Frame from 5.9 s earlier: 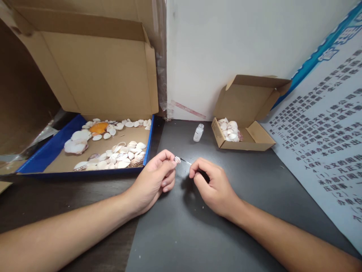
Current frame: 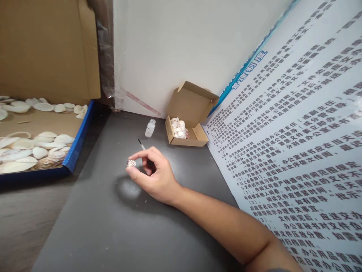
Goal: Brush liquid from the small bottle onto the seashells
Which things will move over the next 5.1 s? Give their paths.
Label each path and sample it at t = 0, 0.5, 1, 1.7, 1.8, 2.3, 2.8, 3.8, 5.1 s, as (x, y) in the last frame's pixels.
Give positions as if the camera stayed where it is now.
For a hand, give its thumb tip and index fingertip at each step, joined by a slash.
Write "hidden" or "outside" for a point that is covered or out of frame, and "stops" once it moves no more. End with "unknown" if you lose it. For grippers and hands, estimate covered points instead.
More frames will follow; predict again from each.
small ribbed seashell: (131, 163) (132, 163) (135, 164) (125, 172) (124, 174) (112, 169) (113, 176) (114, 176) (115, 170)
small brush with black cap handle: (147, 153) (146, 153) (151, 153) (142, 156) (140, 157) (132, 177) stops
right hand: (126, 172)/(129, 164) (127, 172)/(129, 164) (129, 171)/(131, 165) (124, 179)/(123, 171) (123, 179)/(122, 172) (127, 190)/(134, 195) (127, 190)/(132, 197) stops

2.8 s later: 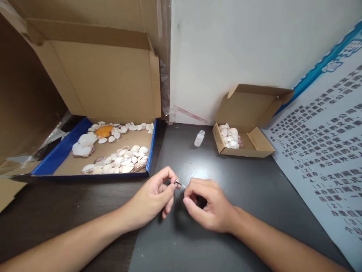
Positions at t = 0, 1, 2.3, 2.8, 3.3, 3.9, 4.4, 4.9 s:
small ribbed seashell: (176, 184) (177, 184) (177, 179) (175, 179) stops
right hand: (187, 199)/(192, 207) (187, 198)/(191, 204) (186, 199)/(189, 205) (186, 196)/(188, 202) (185, 198)/(186, 202) (185, 197)/(185, 201) (184, 201)/(184, 204) (184, 202)/(185, 206)

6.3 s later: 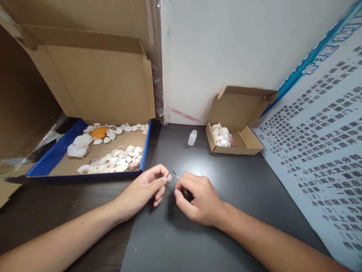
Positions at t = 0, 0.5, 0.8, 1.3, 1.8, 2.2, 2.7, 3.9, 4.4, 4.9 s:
small ribbed seashell: (169, 178) (168, 179) (169, 178) (168, 177) (169, 178) (169, 179) (169, 180) (170, 180) (172, 184) (172, 186)
small brush with black cap handle: (182, 181) (180, 185) (181, 183) (180, 187) (182, 183) (180, 188) (182, 183) (181, 186) (181, 192) (180, 198)
left hand: (172, 175)/(166, 182) (172, 176)/(167, 183) (172, 176)/(166, 183) (171, 175)/(166, 182) (171, 175)/(167, 182) (172, 176)/(167, 183) (172, 176)/(166, 183) (172, 177)/(168, 183) (174, 181)/(169, 188) (174, 183)/(171, 187)
right hand: (177, 196)/(178, 201) (177, 197)/(178, 202) (178, 196)/(179, 201) (177, 199)/(178, 204) (179, 195)/(181, 201) (177, 198)/(179, 203) (178, 196)/(180, 201) (176, 198)/(178, 204) (175, 208)/(177, 213) (176, 212)/(178, 219)

